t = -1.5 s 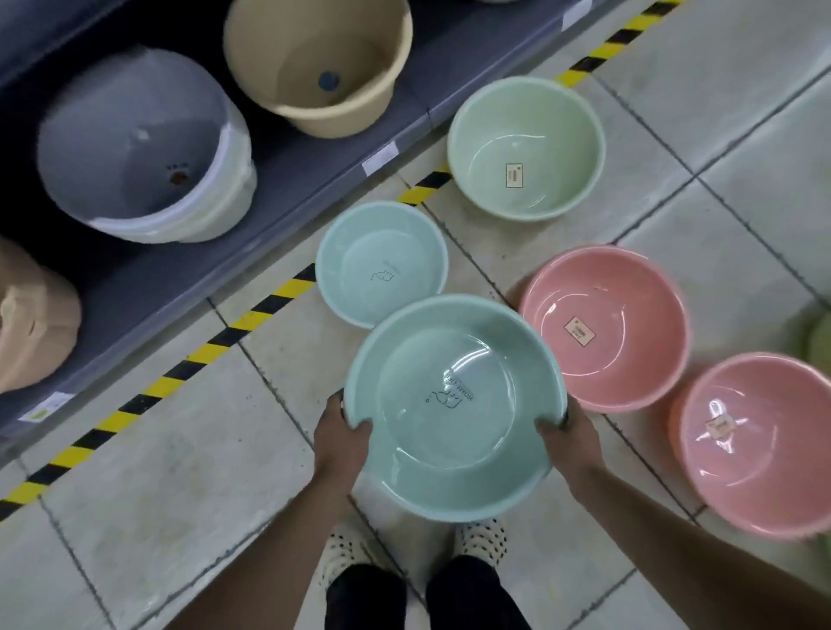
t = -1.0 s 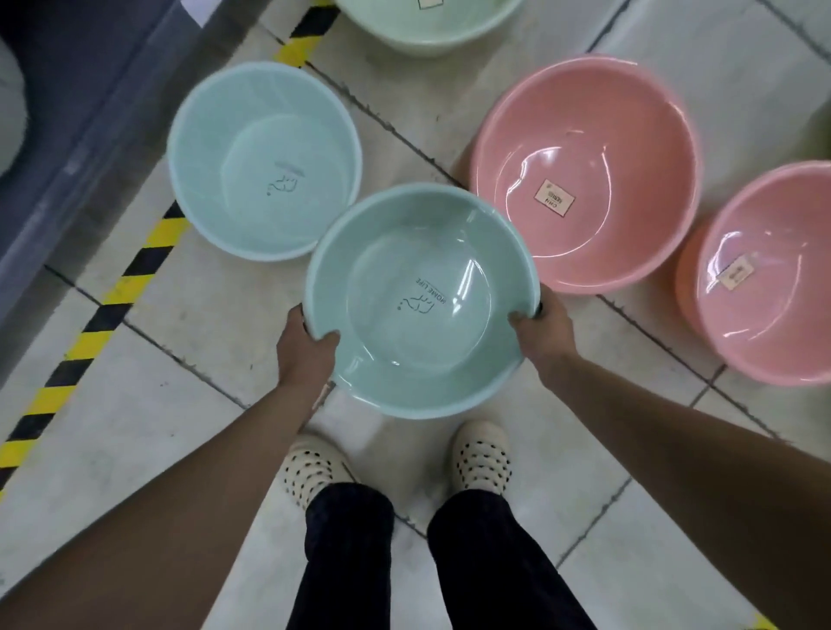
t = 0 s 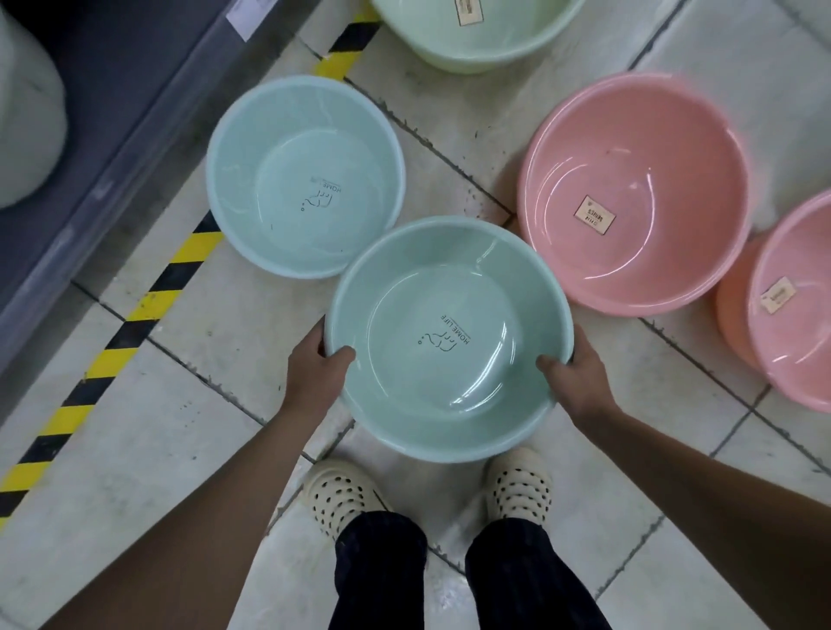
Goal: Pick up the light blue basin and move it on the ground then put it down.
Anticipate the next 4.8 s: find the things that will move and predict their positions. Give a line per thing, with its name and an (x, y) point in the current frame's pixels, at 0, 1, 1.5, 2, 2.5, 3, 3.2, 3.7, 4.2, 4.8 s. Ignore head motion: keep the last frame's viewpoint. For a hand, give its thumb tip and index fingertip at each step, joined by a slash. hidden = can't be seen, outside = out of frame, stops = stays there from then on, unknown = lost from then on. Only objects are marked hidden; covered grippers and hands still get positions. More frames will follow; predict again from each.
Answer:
light blue basin with elephant print: (449, 339) (307, 175) (321, 197) (342, 179) (610, 107) outside outside outside outside outside
left hand: (350, 354)/(357, 329) (191, 200)/(185, 190) (233, 229)/(223, 216) (228, 189)/(218, 161) outside unknown
right hand: (542, 361)/(548, 319) (396, 142)/(395, 133) (393, 178)/(384, 163) (437, 155)/(436, 106) outside unknown

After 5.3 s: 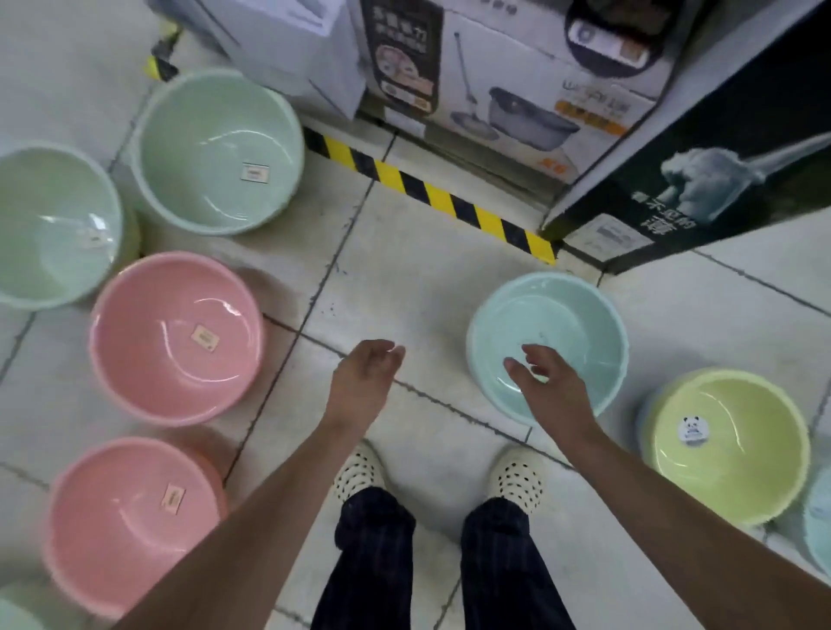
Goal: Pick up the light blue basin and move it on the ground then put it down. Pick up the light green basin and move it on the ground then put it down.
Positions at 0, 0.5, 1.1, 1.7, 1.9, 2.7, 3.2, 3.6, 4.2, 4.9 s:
light green basin with label: (218, 152) (218, 152) (218, 152) (218, 152) (229, 154) (29, 119) outside (54, 226) outside (55, 318)
left hand: (402, 346)/(397, 347) outside outside (149, 182)/(142, 205) (183, 193)/(174, 210) outside outside (29, 298)/(16, 299) outside (57, 411)/(47, 427)
right hand: (507, 359)/(519, 346) (177, 374)/(221, 347) (105, 83)/(171, 85) (265, 143)/(296, 132) (288, 150)/(317, 147) (122, 99)/(121, 80) (65, 164)/(64, 150) (113, 196)/(115, 179) (60, 160)/(36, 119) (99, 238)/(75, 210)

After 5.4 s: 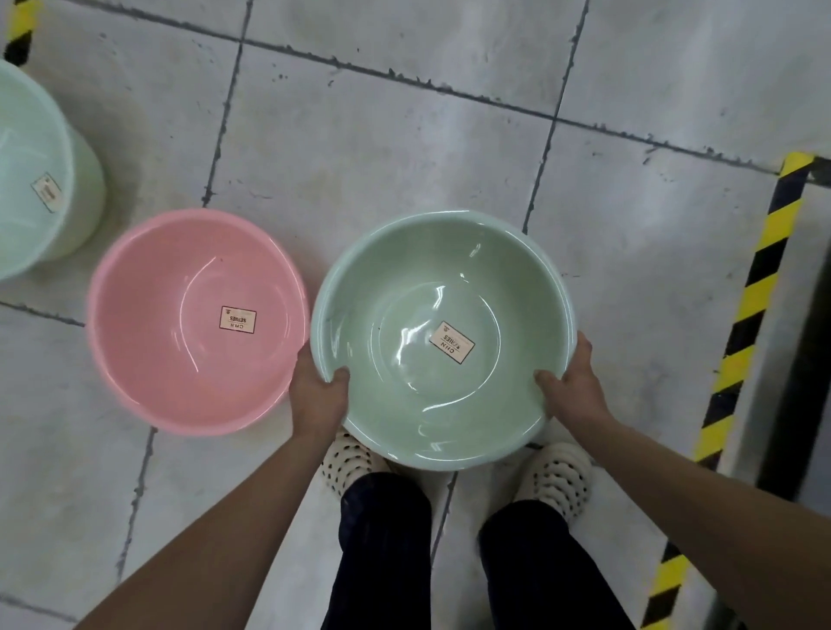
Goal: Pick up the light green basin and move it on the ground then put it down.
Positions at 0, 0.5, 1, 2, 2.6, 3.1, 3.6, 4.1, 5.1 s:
light green basin with label: (443, 339) (448, 333) (352, 340) (113, 323) (192, 324) outside outside outside outside
left hand: (344, 369)/(324, 335) (358, 367)/(334, 336) (230, 418)/(204, 398) (42, 427)/(22, 422) (142, 408)/(116, 408) outside outside outside outside
right hand: (543, 374)/(570, 329) (543, 360)/(564, 320) (518, 309)/(515, 225) (214, 259)/(208, 203) (268, 275)/(268, 242) outside outside (14, 97)/(20, 82) outside

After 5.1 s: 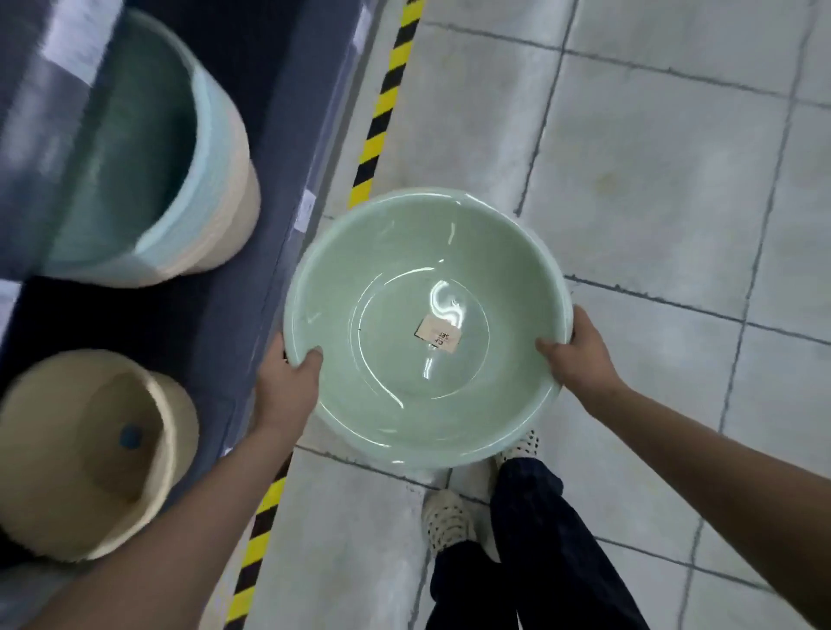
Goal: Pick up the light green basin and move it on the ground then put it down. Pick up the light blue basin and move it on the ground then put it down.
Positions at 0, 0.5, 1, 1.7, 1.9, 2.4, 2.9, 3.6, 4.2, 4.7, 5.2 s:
light green basin with label: (428, 327) outside outside outside outside outside outside stops
left hand: (314, 350)/(310, 336) (784, 432)/(796, 422) outside outside outside outside outside outside outside outside outside
right hand: (541, 338)/(552, 305) outside outside outside outside outside outside outside outside outside outside

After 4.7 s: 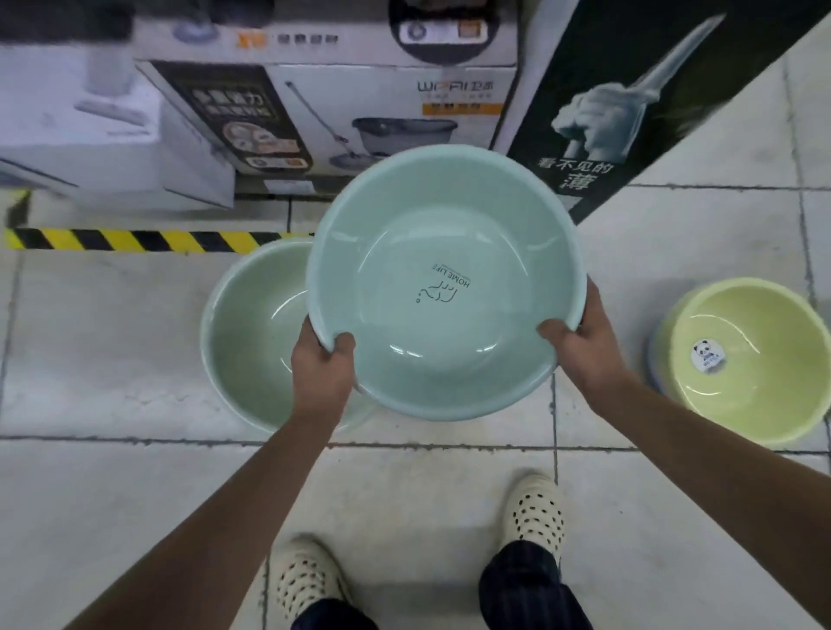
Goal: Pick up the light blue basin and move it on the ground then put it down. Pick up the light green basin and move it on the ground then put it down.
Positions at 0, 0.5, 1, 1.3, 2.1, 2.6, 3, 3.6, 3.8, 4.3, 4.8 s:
light blue basin with elephant print: (447, 282) (288, 322) (308, 336) (310, 337) (310, 316) stops
yellow-green basin with panda sticker: (749, 361) (749, 361) (749, 361) (749, 361) (749, 361) (749, 361) (749, 361) (749, 361) (732, 363) (768, 362) outside
left hand: (344, 339)/(341, 314) (196, 383)/(197, 370) (228, 387)/(226, 382) (228, 384)/(226, 391) (227, 394)/(236, 386) (518, 393)/(521, 379) outside (718, 349)/(679, 327) (691, 346)/(667, 323) (697, 339)/(698, 328) (815, 289)/outside
right hand: (543, 332)/(562, 273) (371, 343)/(380, 291) (375, 356)/(382, 326) (377, 357)/(381, 344) (405, 368)/(412, 354) (704, 463)/(705, 422) outside outside (778, 416)/(798, 420) outside outside

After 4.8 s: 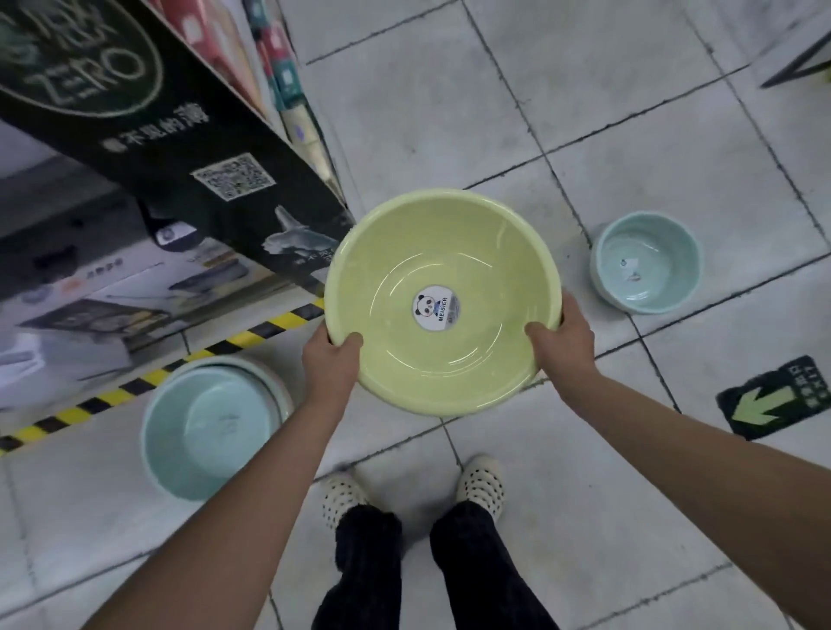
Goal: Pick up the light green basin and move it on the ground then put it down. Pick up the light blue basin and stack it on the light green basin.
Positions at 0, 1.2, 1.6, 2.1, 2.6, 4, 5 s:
yellow-green basin with panda sticker: (443, 301) (201, 429) (224, 423) (225, 424) (215, 422) (215, 422) hidden
left hand: (355, 337)/(357, 326) (117, 500)/(114, 499) (148, 490)/(150, 483) (158, 485)/(157, 479) (184, 446)/(186, 435) (676, 252)/(644, 254) (609, 266)/(608, 262)
right hand: (534, 329)/(545, 286) (229, 434)/(231, 420) (248, 429)/(258, 416) (251, 426)/(261, 419) (278, 419)/(297, 399) outside (704, 265)/(701, 249)

